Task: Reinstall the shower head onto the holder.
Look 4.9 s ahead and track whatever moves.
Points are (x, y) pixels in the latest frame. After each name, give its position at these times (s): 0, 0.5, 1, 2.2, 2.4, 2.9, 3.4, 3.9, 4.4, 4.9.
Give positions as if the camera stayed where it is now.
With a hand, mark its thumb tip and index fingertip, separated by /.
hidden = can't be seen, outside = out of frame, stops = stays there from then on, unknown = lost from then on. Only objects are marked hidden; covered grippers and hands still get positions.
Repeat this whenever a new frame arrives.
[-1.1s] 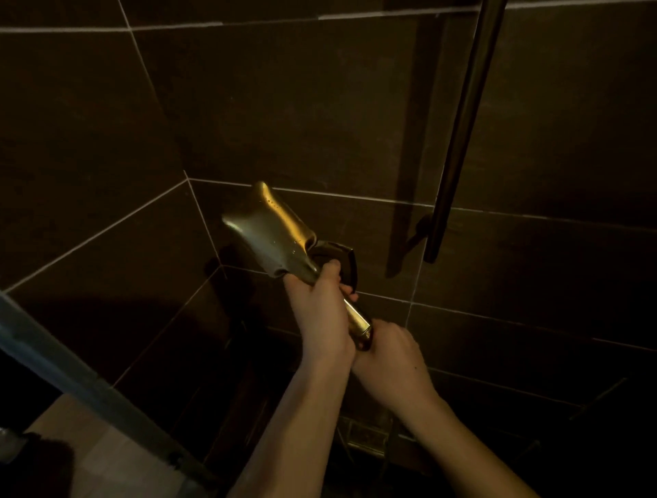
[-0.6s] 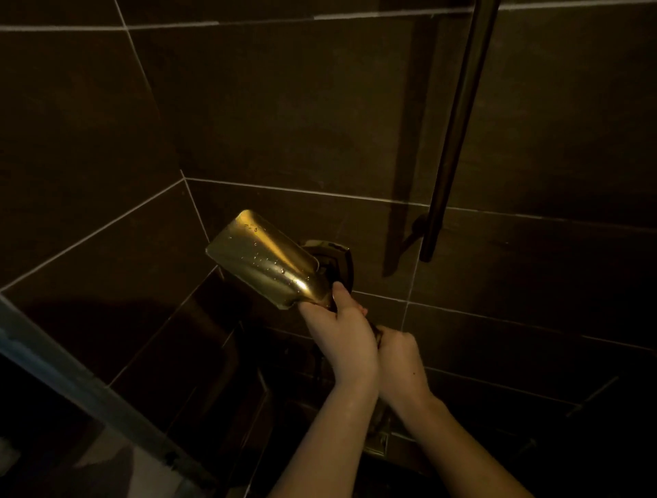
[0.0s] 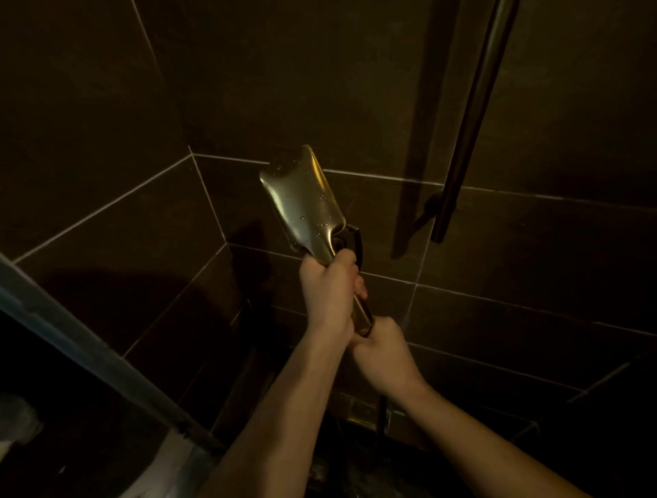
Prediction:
gold handheld shower head: (316, 226) (248, 269) (149, 327) (176, 322) (166, 309) (159, 308) (154, 310) (149, 320) (151, 317) (157, 315)
metal shower faucet lever: hidden (321, 263) (334, 261) stops
left hand: (352, 258)/(344, 247) (272, 285)/(273, 290) (186, 338)/(184, 336) (203, 336)/(196, 330) (199, 320)/(194, 317) (189, 321)/(190, 317) (183, 324)/(183, 320) (179, 332)/(180, 329) (186, 329)/(181, 325) (192, 325)/(187, 323)
right hand: (343, 339)/(341, 348) (265, 393)/(270, 374) (337, 272)/(343, 277) (335, 269)/(339, 272) (333, 270)/(339, 275) (332, 270)/(338, 277) stops

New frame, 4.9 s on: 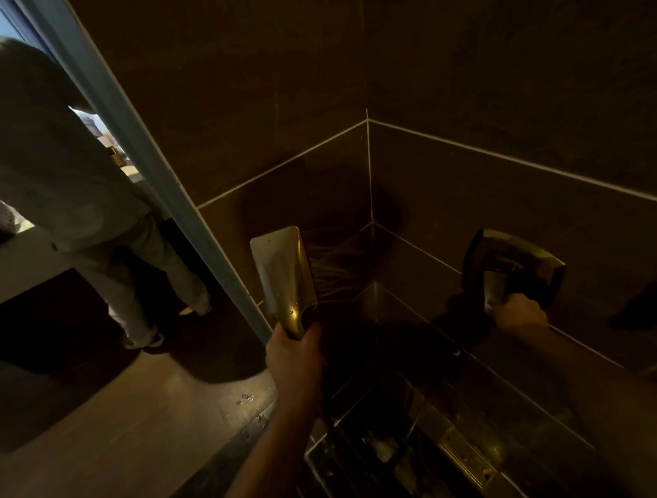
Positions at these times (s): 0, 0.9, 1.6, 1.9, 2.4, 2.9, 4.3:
gold handheld shower head: (287, 298) (298, 300) (298, 306) (299, 307) (311, 308) (558, 298) hidden
left hand: (316, 321)/(311, 316) (324, 327)/(318, 318) (324, 337)/(319, 327) (325, 337)/(319, 326) (335, 340)/(326, 325) (532, 337)/(543, 333) unknown
right hand: (486, 304)/(498, 316) (488, 304)/(498, 317) (490, 307)/(497, 319) (493, 308)/(500, 318) (500, 312)/(503, 311) (524, 418)/(543, 380) unknown

